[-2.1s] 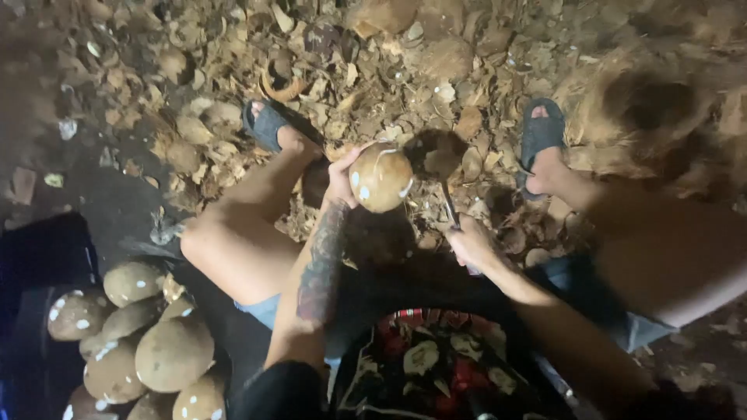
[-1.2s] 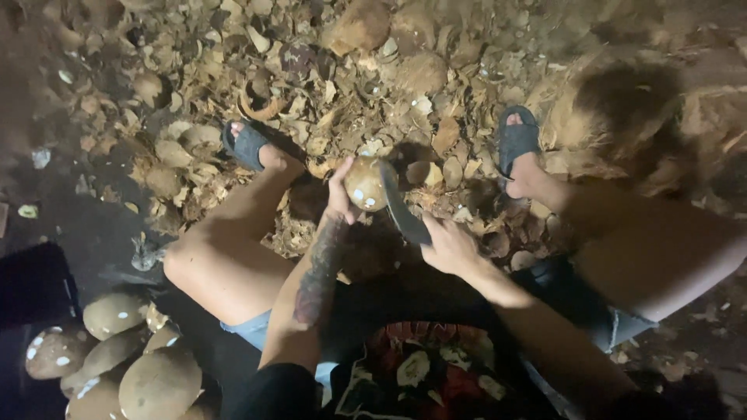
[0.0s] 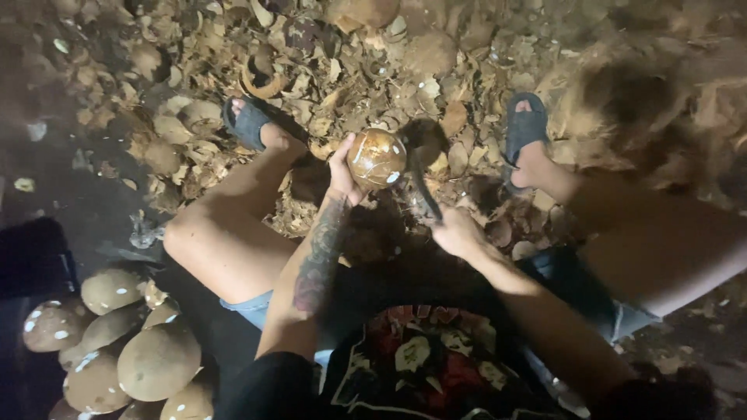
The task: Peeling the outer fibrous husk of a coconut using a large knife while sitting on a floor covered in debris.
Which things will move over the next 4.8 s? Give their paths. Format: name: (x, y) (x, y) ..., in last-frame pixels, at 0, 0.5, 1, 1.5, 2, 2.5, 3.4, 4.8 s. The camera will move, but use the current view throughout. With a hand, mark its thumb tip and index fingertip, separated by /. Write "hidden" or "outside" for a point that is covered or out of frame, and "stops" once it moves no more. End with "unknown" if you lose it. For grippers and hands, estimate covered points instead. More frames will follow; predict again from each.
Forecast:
large curved knife: (423, 192) (438, 185) (433, 195) (438, 192) (422, 189) (421, 197) (433, 181) (425, 183)
left hand: (352, 133)/(375, 135) (339, 127)/(366, 125) (357, 132)/(377, 137) (352, 130)/(374, 134) (355, 130)/(376, 134) (368, 125)/(375, 128) (331, 137)/(364, 129) (360, 153)/(375, 140)

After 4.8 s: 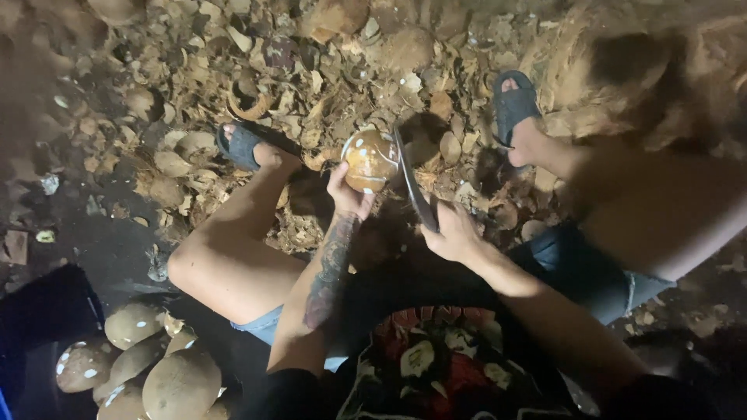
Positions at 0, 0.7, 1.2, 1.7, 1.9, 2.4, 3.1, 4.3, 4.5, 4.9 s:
peeled brown coconut with white spots and streaks: (370, 159) (361, 179) (364, 167) (367, 171) (370, 176) (353, 176) (368, 177) (375, 201) (374, 201) (368, 179)
large curved knife: (412, 183) (424, 181) (413, 182) (436, 196) (426, 167) (412, 177) (397, 217) (439, 155) (439, 160) (421, 157)
left hand: (345, 165)/(359, 149) (326, 152)/(356, 143) (335, 151)/(357, 149) (339, 157)/(359, 150) (331, 155)/(358, 150) (315, 152)/(348, 135) (344, 161)/(362, 157) (360, 180)/(370, 185) (369, 177)/(367, 179) (358, 155)/(353, 164)
right hand: (419, 226)/(423, 214) (428, 223)/(435, 220) (420, 218)/(429, 223) (439, 213)/(443, 214) (436, 206)/(439, 200) (427, 215)/(427, 205) (433, 242)/(422, 205) (437, 185)/(449, 175) (435, 197)/(448, 183) (375, 161)/(380, 153)

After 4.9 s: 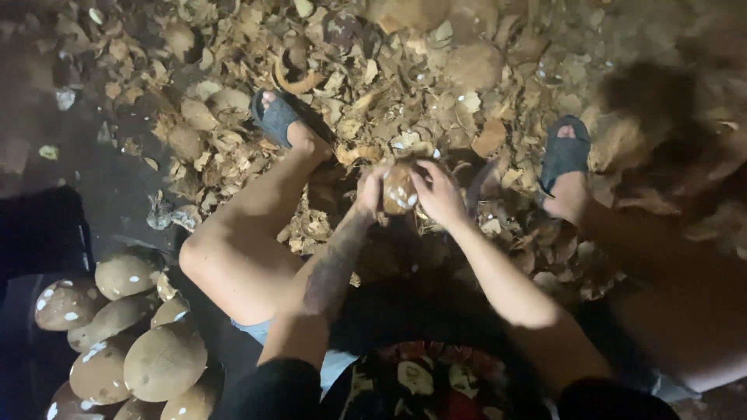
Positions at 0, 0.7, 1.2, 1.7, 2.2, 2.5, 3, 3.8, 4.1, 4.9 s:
peeled brown coconut with white spots and streaks: (399, 189) (333, 115) (329, 123) (336, 117) stops
large curved knife: (479, 187) (479, 187) (479, 187) (474, 185) (472, 184) (476, 195) (599, 258) (442, 234) (467, 216) (434, 195)
coconut with fibrous husk: (414, 9) (414, 9) (410, 25) (404, 132) (375, 153) (382, 182) (398, 195) (392, 194) (385, 191) (420, 225)
left hand: (396, 161)/(385, 165) (310, 89)/(305, 112) (329, 107)/(316, 105) (394, 145)/(373, 98) (314, 149)/(357, 143) (342, 167)/(371, 161) (369, 174)/(391, 173) (363, 179)/(382, 178) (352, 182)/(380, 175) (394, 193)/(405, 188)
right hand: (413, 175)/(419, 165) (368, 103)/(360, 99) (401, 45)/outside (417, 109)/(416, 132) (454, 226)/(465, 220) (466, 218)/(469, 215) (478, 266)/(482, 269) (432, 265)/(447, 290) (444, 235)/(450, 235) (463, 179)/(440, 211)

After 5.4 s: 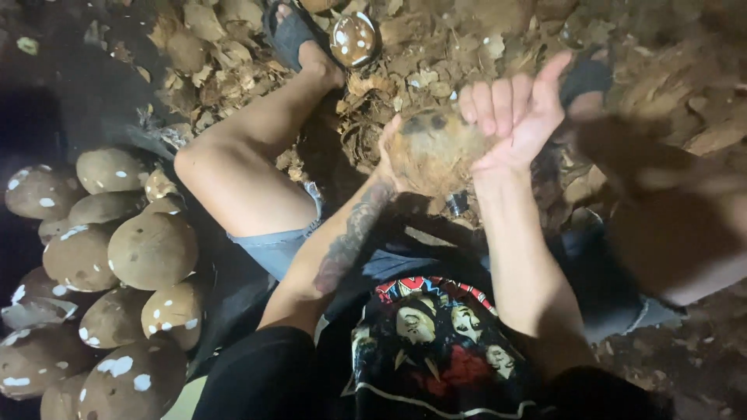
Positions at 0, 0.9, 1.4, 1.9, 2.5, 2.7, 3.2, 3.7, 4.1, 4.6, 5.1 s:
large curved knife: (456, 201) (456, 201) (456, 201) (456, 201) (432, 156) (468, 145) (529, 135) (419, 159) (413, 161) (420, 142) (489, 183)
coconut with fibrous husk: (432, 152) (394, 151) (372, 139) (354, 135) (362, 131) (370, 122) (370, 135) stops
left hand: (410, 125)/(447, 123) (366, 127)/(397, 128) (349, 107)/(366, 114) (342, 103)/(361, 114) (322, 106)/(353, 105) (321, 100)/(361, 100) (339, 115)/(367, 115) (348, 111)/(370, 119) stops
right hand: (575, 65)/(529, 129) outside outside unknown

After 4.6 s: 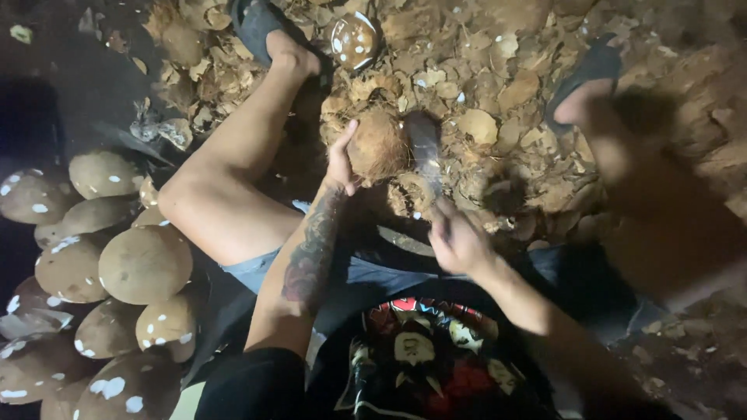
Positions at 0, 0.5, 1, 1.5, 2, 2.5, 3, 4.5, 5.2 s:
large curved knife: (427, 166) (500, 220) (548, 240) (435, 169) (420, 185) (579, 182) (432, 175) (438, 193) (441, 191)
coconut with fibrous husk: (377, 145) (376, 144) (377, 148) (380, 129) (375, 138) (376, 138) (363, 143) (377, 141) (386, 141)
left hand: (351, 120)/(372, 125) (350, 116)/(371, 121) (355, 117)/(375, 124) (354, 111)/(374, 110) (342, 109)/(364, 109) (331, 108)/(366, 106) (324, 114)/(357, 113) (350, 115)/(373, 116) (354, 111)/(376, 114)
right hand: (438, 233)/(437, 239) (427, 241)/(439, 241) (449, 247)/(456, 254) (424, 235)/(429, 235) (426, 222)/(432, 226) (470, 246)/(492, 241) (434, 217)/(438, 222) (438, 222)/(440, 224) (429, 213)/(431, 220)

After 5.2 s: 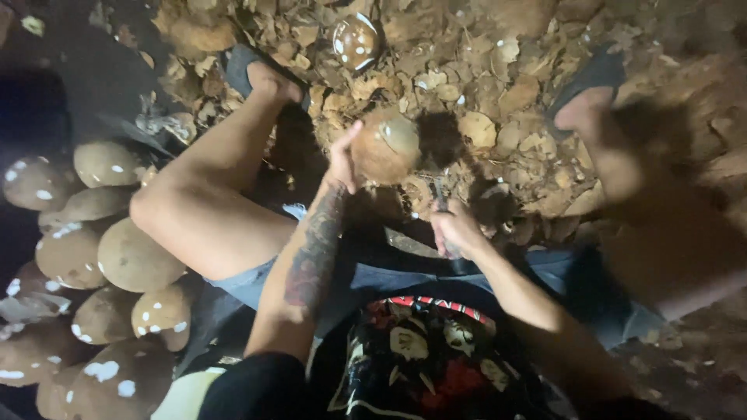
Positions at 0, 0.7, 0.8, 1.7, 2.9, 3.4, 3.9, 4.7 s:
large curved knife: (440, 198) (423, 186) (415, 182) (519, 159) (525, 201) (425, 172) (431, 175) (428, 194)
left hand: (354, 117)/(377, 120) (346, 126)/(369, 125) (351, 127)/(373, 129) (370, 123)/(369, 119) (372, 119)/(383, 123) (378, 131)/(382, 124) (345, 123)/(371, 125) (342, 123)/(369, 122)
right hand: (428, 220)/(430, 227) (425, 237)/(429, 238) (424, 236)/(430, 233) (454, 223)/(461, 222) (443, 228)/(449, 236) (422, 220)/(431, 227) (426, 220)/(435, 231) (420, 217)/(425, 233)

